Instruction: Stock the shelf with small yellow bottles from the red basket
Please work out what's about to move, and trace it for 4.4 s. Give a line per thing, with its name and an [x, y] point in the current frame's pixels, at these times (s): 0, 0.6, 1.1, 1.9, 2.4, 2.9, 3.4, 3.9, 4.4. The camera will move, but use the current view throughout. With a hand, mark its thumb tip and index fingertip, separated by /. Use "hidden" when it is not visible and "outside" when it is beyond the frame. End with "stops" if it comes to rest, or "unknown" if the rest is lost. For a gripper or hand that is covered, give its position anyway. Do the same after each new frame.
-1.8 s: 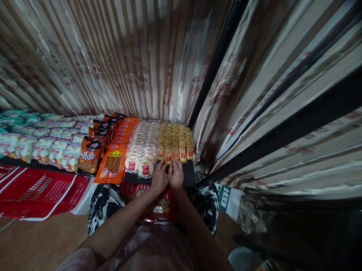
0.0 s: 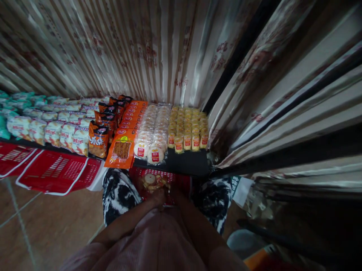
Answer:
small yellow bottle with red label: hidden hidden hidden [165, 186] [166, 185] [175, 177] [182, 166] [192, 159] [195, 149]

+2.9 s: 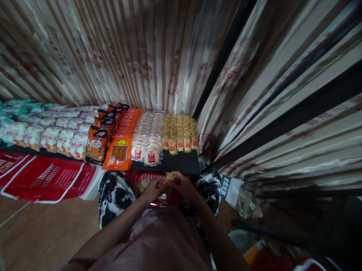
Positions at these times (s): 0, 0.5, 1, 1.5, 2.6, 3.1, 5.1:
small yellow bottle with red label: [170, 178] [177, 167] [186, 160] [189, 150] [195, 146] stops
left hand: [167, 188]/[167, 184] [173, 174]/[173, 171] [182, 165]/[183, 162] [187, 157]/[187, 157] [191, 151]/[193, 147] [188, 152]/[191, 150] [160, 186]/[162, 183]
right hand: [169, 183]/[169, 177] [179, 169]/[180, 163] [186, 166]/[190, 156] [188, 166]/[191, 154] [189, 161]/[193, 151] [188, 161]/[193, 152] unknown

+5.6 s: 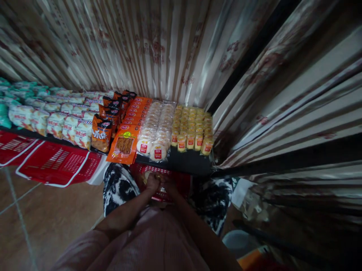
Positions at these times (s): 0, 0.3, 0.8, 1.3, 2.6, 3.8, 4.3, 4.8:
small yellow bottle with red label: [159, 178] [160, 179] [164, 182] [174, 183] [197, 152] [200, 146] stops
left hand: [158, 179]/[161, 175] [155, 179]/[158, 175] [159, 178]/[163, 177] [171, 179]/[171, 171] [194, 154]/[192, 152] [196, 149]/[197, 143] [198, 153]/[198, 147] [196, 156]/[200, 151]
right hand: [158, 176]/[159, 173] [165, 181]/[161, 177] [165, 188]/[163, 179] [174, 190]/[174, 180] [191, 169]/[195, 157] [191, 161]/[196, 150] unknown

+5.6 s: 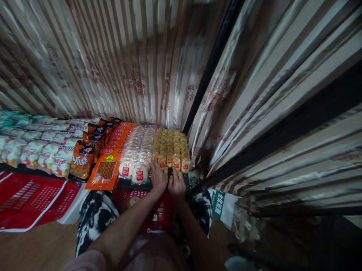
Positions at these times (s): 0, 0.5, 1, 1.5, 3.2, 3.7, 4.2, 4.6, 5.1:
small yellow bottle with red label: [162, 162] [166, 163] [169, 162] stops
small yellow bottle with red label: hidden hidden hidden hidden hidden hidden [143, 203] [144, 206] [145, 210]
left hand: [165, 167]/[157, 159] [168, 168]/[161, 158] [172, 168]/[166, 158] [170, 167]/[167, 158] unknown

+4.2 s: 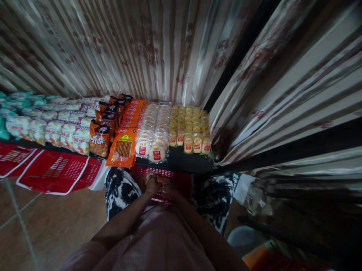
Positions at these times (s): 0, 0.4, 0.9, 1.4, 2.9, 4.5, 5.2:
small yellow bottle with red label: [160, 180] [162, 182] [164, 185] [169, 180] [177, 146] [178, 144] [179, 144]
left hand: [158, 184]/[159, 178] [156, 186]/[159, 181] [158, 187]/[164, 185] [163, 182]/[170, 172] [175, 156]/[175, 148] [179, 153]/[177, 144] [179, 152]/[177, 144]
right hand: [160, 184]/[157, 179] [163, 187]/[162, 177] [164, 194]/[163, 188] [170, 190]/[170, 183] [178, 156]/[181, 145] [178, 156]/[180, 145] [186, 156]/[187, 145]

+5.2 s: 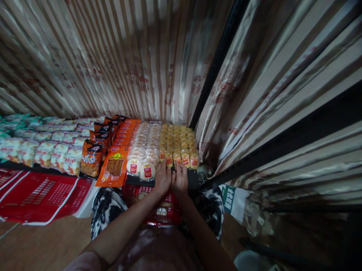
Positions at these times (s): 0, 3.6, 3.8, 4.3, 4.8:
left hand: [168, 168]/[166, 160] [144, 202]/[145, 197] [145, 207]/[146, 201] [139, 201]/[140, 199] [144, 206]/[143, 194]

